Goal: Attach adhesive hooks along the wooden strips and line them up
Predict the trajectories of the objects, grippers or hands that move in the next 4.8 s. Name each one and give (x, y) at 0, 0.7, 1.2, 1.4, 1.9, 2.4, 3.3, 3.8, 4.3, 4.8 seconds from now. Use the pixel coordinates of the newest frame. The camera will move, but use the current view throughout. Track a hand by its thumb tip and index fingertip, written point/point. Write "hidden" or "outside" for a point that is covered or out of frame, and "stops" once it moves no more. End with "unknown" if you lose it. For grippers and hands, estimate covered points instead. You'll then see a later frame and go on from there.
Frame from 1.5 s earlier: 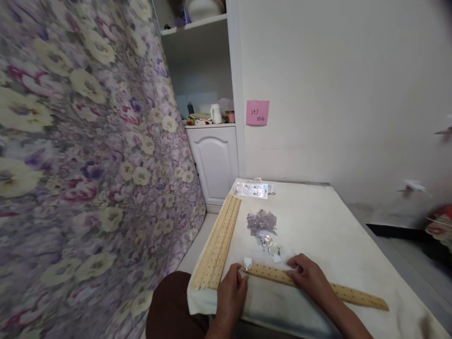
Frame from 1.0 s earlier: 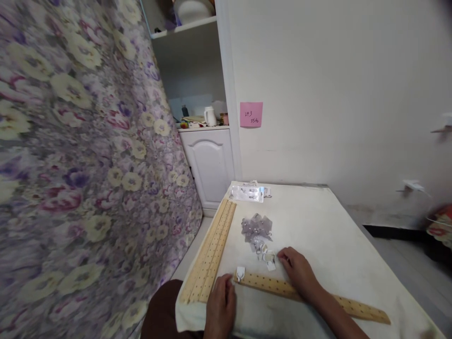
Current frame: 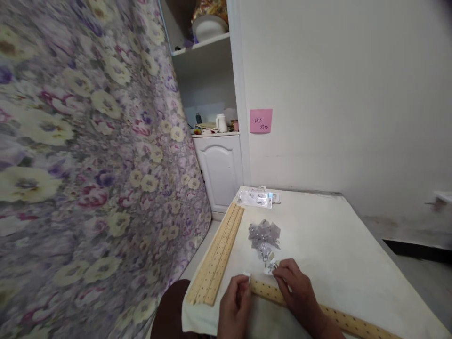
white adhesive hook: (268, 269) (265, 285) (267, 289) (268, 291) (269, 294) (265, 293) (263, 285) stops
left hand: (250, 287)/(250, 282) (262, 282)/(259, 289) (265, 290)/(259, 294) (266, 292)/(260, 296) (267, 294)/(263, 300) (266, 297)/(262, 302) stops
right hand: (281, 278)/(272, 277) (278, 288)/(267, 287) (280, 279)/(272, 276) (279, 281)/(270, 281) (274, 284)/(272, 286) (271, 287)/(268, 291) (268, 283)/(265, 286) (272, 286)/(266, 288) stops

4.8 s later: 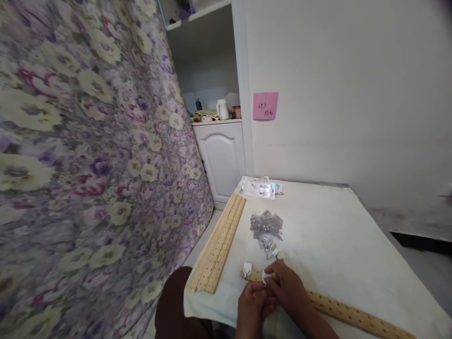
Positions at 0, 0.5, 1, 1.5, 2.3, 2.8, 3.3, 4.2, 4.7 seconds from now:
perforated wooden strip: (318, 300) (318, 300) (318, 300) (317, 301) (307, 299) stops
white adhesive hook: (280, 255) (280, 255) (280, 255) (280, 255) (281, 266) (280, 264) (283, 266) (279, 284) (279, 291)
left hand: (268, 288)/(263, 289) (268, 292)/(261, 290) (265, 293)/(260, 290) (266, 292)/(261, 292) (269, 292)/(264, 295) (269, 291)/(264, 296) (271, 294)/(266, 297) (268, 272)/(267, 278) (275, 285)/(269, 282)
right hand: (272, 280)/(267, 276) (271, 278)/(266, 274) (283, 278)/(280, 269) (297, 300)/(294, 289) (291, 264)/(289, 265) (287, 259)/(286, 263) (291, 261)/(291, 265) (288, 277)/(284, 279) (283, 278)/(279, 278)

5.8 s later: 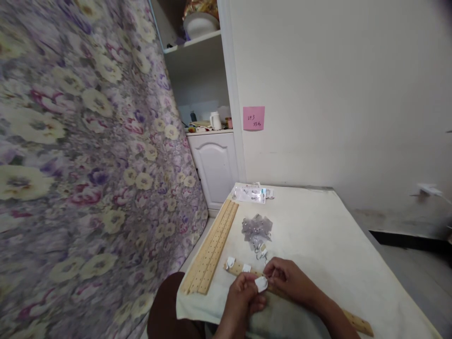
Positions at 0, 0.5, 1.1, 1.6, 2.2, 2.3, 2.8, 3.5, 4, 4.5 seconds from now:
white adhesive hook: (261, 283) (267, 294) (274, 274) (267, 275) stops
left hand: (262, 282)/(257, 281) (267, 285)/(261, 285) (275, 293)/(273, 299) (272, 288)/(269, 296) (270, 286)/(269, 291) stops
right hand: (275, 282)/(267, 278) (266, 288)/(262, 283) (273, 268)/(274, 269) (272, 271)/(270, 273) (275, 273)/(272, 273) (275, 273)/(272, 273) (273, 274)/(273, 274) stops

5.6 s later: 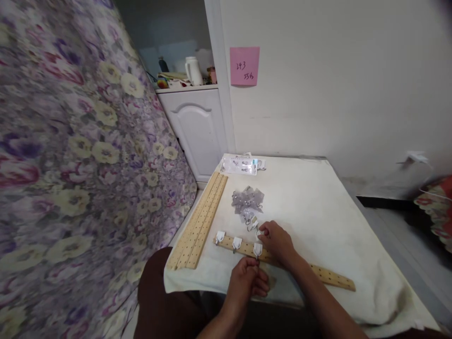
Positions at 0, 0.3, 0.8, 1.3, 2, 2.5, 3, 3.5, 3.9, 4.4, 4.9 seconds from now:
white adhesive hook: (258, 229) (258, 231) (265, 236) (264, 251) (284, 266) stops
left hand: (259, 265)/(257, 265) (259, 267)/(257, 266) (256, 270)/(255, 269) (256, 240)/(256, 235) (272, 260)/(268, 265) (283, 266)/(282, 267) (280, 271)/(276, 266) (285, 271)/(275, 268) stops
right hand: (263, 237)/(262, 232) (264, 237)/(264, 233) (266, 235)/(264, 232) (265, 250)/(266, 242) (279, 261)/(275, 251) (283, 255)/(280, 253) (281, 252)/(277, 252) (282, 254)/(278, 253) (284, 254)/(278, 253) (284, 255)/(279, 252) (284, 260)/(278, 253)

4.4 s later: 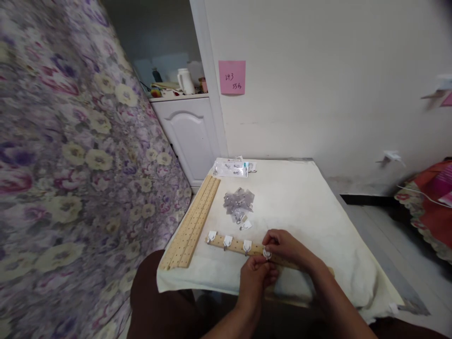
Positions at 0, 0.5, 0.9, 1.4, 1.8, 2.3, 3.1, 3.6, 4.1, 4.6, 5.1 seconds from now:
perforated wooden strip: (266, 254) (266, 254) (266, 254) (266, 254) (266, 254) (266, 254) (257, 250) stops
white adhesive hook: (247, 224) (247, 224) (247, 224) (247, 224) (247, 224) (247, 224) (247, 224) (246, 222) (263, 232) (282, 251) (275, 249)
left hand: (271, 263)/(265, 262) (271, 264)/(264, 262) (271, 266)/(264, 263) (271, 268)/(262, 265) (268, 271)/(261, 266) (267, 270)/(263, 267) (238, 242)/(239, 246) (240, 225)/(241, 227) (255, 229)/(254, 235) (275, 242)/(279, 245) (267, 241)/(270, 246)
right hand: (270, 250)/(266, 247) (270, 254)/(265, 248) (269, 252)/(265, 248) (268, 253)/(265, 245) (280, 245)/(276, 239) (282, 264)/(281, 257) (277, 252)/(275, 240) (301, 231)/(299, 226) (294, 233)/(291, 232) (289, 236)/(283, 242) (282, 250)/(279, 240)

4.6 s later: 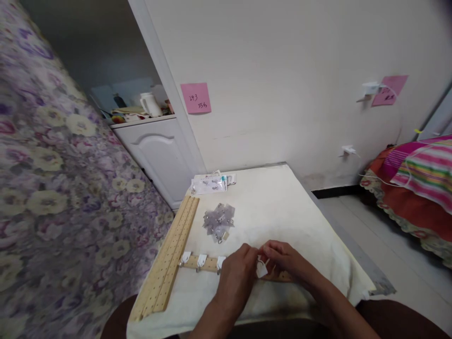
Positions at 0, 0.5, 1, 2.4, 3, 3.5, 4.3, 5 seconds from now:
white adhesive hook: (261, 268) (255, 268) (258, 256) (264, 270) stops
left hand: (253, 260)/(258, 262) (246, 261)/(249, 266) (251, 262)/(254, 269) (262, 280)/(268, 289) stops
right hand: (264, 251)/(261, 258) (260, 268)/(258, 257) (260, 259)/(262, 256) (267, 265)/(263, 265) (267, 266)/(263, 265) (266, 270)/(263, 267) stops

